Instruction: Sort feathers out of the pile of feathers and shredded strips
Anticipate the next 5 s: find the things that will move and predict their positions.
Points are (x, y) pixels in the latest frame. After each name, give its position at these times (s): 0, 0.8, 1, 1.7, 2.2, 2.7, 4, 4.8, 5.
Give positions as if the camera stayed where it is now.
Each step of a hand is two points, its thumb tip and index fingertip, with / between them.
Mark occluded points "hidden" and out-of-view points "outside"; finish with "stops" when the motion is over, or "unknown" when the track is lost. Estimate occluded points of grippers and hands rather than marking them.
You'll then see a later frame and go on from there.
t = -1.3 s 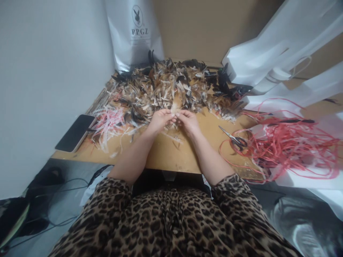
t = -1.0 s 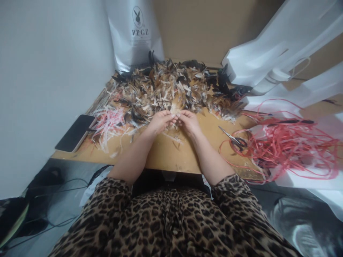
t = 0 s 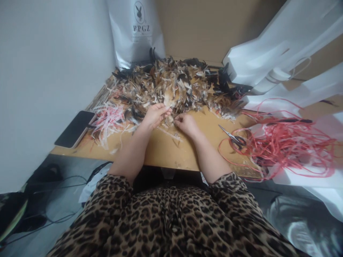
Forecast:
bunch of tan feathers: (169, 99) (177, 103) (178, 102) (175, 105) (175, 104) (176, 105) (172, 105) (175, 105) (176, 104)
left hand: (170, 107)/(167, 108) (175, 112)/(175, 111) (177, 114)/(177, 114) stops
right hand: (175, 121)/(174, 122) (179, 112)/(181, 113) stops

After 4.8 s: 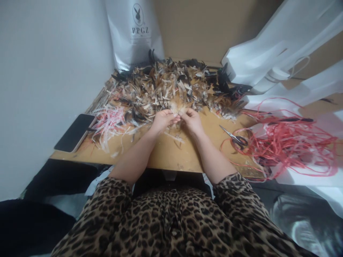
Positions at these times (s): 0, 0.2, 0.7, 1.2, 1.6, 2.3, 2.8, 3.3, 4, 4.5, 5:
bunch of tan feathers: (176, 106) (177, 105) (179, 107) (181, 105) (180, 106) (168, 98) (168, 100) (177, 105) (174, 102) (176, 104) (178, 105)
left hand: (179, 114)/(177, 114) (179, 114)/(177, 114) (179, 116)/(179, 117) (180, 116)/(179, 117) (180, 117)/(179, 119) (171, 107)/(169, 110) (172, 108)/(171, 110) (178, 115)/(178, 116) (174, 110)/(172, 113) (176, 112)/(174, 115) (177, 115)/(175, 117)
right hand: (179, 112)/(181, 114) (179, 112)/(181, 113) (179, 113)/(183, 115) (179, 113)/(181, 115) (178, 114)/(179, 115) (179, 125)/(173, 123) (180, 115)/(183, 115) (180, 113)/(182, 115) (177, 116)/(179, 116) (179, 112)/(179, 114) (177, 114)/(179, 115)

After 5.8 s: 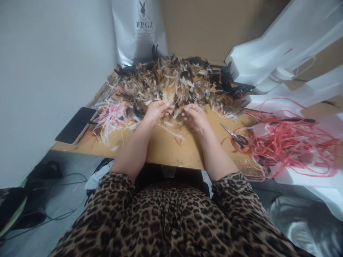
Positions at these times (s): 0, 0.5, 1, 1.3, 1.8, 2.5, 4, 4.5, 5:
bunch of tan feathers: (169, 95) (178, 102) (176, 101) (176, 101) (180, 101) (181, 101) (174, 103) (176, 102) (173, 100)
left hand: (171, 103)/(171, 106) (177, 112)/(179, 112) (175, 110)/(176, 110) (176, 110)/(176, 110) (179, 111)/(179, 112) (181, 113)/(181, 114) (175, 112)/(175, 113) (174, 112)/(175, 115) (175, 108)/(176, 109)
right hand: (183, 109)/(186, 110) (188, 104)/(192, 105) (179, 109)/(182, 109) (176, 112)/(179, 111) (180, 108)/(183, 110) (179, 109)/(182, 111) (182, 118)/(182, 118) (184, 112)/(184, 111) (179, 109)/(180, 111)

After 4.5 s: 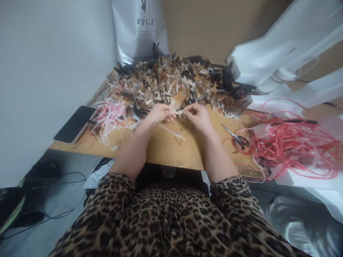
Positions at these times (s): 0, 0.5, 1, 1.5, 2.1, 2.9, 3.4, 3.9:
bunch of tan feathers: (177, 102) (174, 100) (177, 103) (181, 103) (172, 96) (178, 101) stops
left hand: (174, 112)/(175, 115) (176, 108)/(176, 109) (179, 111)/(179, 112) (180, 113)/(180, 115) (175, 105)/(174, 108) (179, 111)/(180, 112) (179, 112)/(180, 114) (181, 114)/(180, 116)
right hand: (185, 111)/(185, 111) (179, 109)/(181, 110) (182, 108)/(185, 112) (181, 109)/(183, 111) (183, 117)/(182, 118) (180, 110)/(182, 110) stops

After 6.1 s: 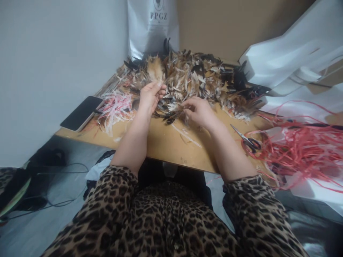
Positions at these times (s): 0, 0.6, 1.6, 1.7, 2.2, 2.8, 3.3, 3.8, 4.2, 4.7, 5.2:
bunch of tan feathers: (155, 71) (155, 70) (131, 70) (133, 71) (147, 69) (163, 73) (180, 87) (183, 89) (183, 90) (177, 81) (179, 84)
left hand: (163, 81)/(162, 83) (162, 80)/(161, 82) (141, 77)/(144, 79) (142, 78)/(144, 79) (155, 76)/(155, 79) (169, 83)/(168, 85) (180, 98)/(178, 100) (181, 101)/(179, 103) (181, 101)/(179, 104) (177, 93)/(175, 96) (181, 97)/(180, 100)
right hand: (186, 111)/(180, 108) (164, 117)/(163, 117) (158, 61)/(164, 61) (154, 64)/(160, 61) (180, 113)/(179, 112) (175, 111)/(174, 113) (189, 106)/(187, 107) (191, 106)/(188, 106) (189, 102)/(188, 103) (182, 92)/(184, 93) (180, 93)/(184, 95)

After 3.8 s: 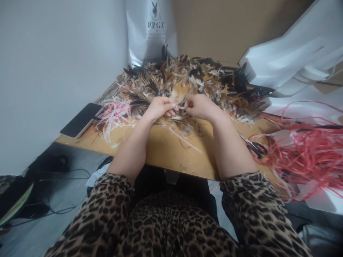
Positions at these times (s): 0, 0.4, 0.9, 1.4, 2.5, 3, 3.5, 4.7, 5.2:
bunch of tan feathers: (180, 93) (180, 94) (173, 85) (176, 89) (171, 88) (173, 89) stops
left hand: (178, 105)/(177, 107) (178, 106)/(177, 108) (174, 97)/(172, 100) (178, 101)/(177, 104) (173, 99)/(172, 102) (175, 103)/(176, 101) (176, 102)/(177, 103) stops
right hand: (188, 110)/(186, 110) (186, 106)/(186, 107) (178, 96)/(181, 97) (176, 98)/(181, 99) (178, 113)/(177, 114) (181, 96)/(184, 96) (182, 94)/(183, 96) (175, 98)/(180, 100) (174, 100)/(180, 101)

